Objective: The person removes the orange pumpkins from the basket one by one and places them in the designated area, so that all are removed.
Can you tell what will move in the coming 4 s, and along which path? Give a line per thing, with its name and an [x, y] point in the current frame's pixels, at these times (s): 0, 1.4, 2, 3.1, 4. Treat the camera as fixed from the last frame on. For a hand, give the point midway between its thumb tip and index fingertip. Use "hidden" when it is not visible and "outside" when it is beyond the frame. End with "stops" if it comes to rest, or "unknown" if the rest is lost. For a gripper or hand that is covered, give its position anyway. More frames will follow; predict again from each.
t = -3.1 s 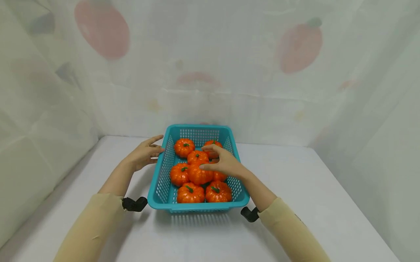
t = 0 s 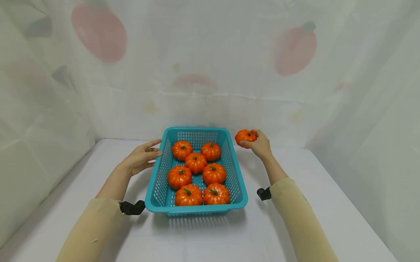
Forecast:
small orange pumpkin: [245, 138] [243, 151] [243, 152] [244, 153] hidden
right hand: [243, 135] [240, 150] [241, 150] [237, 125] [192, 119]

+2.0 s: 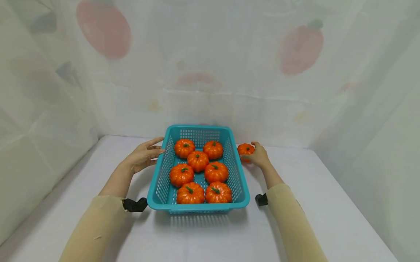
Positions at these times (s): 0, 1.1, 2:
right hand: [243, 149] [240, 124] [195, 117]

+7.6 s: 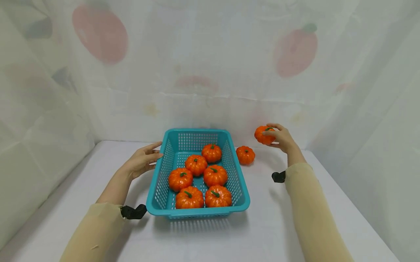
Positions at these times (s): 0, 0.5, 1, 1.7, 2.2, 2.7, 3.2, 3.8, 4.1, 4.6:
small orange pumpkin: [264, 135] [269, 146] [267, 153] [266, 156] stops
right hand: [261, 128] [265, 141] [265, 149] [264, 152] [263, 153] [265, 151] [273, 140] [264, 123] [253, 116] [223, 109]

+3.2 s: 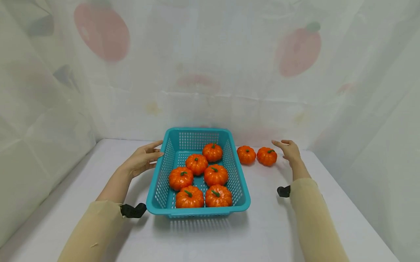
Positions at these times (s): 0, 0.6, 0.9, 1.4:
right hand: [274, 140] [266, 123] [254, 116] [224, 108]

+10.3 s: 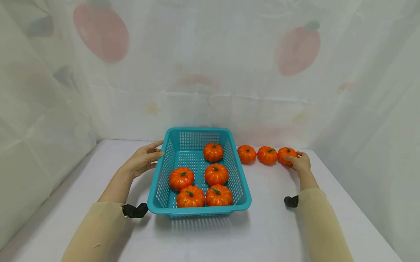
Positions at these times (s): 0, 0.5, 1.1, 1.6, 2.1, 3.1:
right hand: [288, 155] [289, 155] [292, 149] [297, 136] [275, 117] unknown

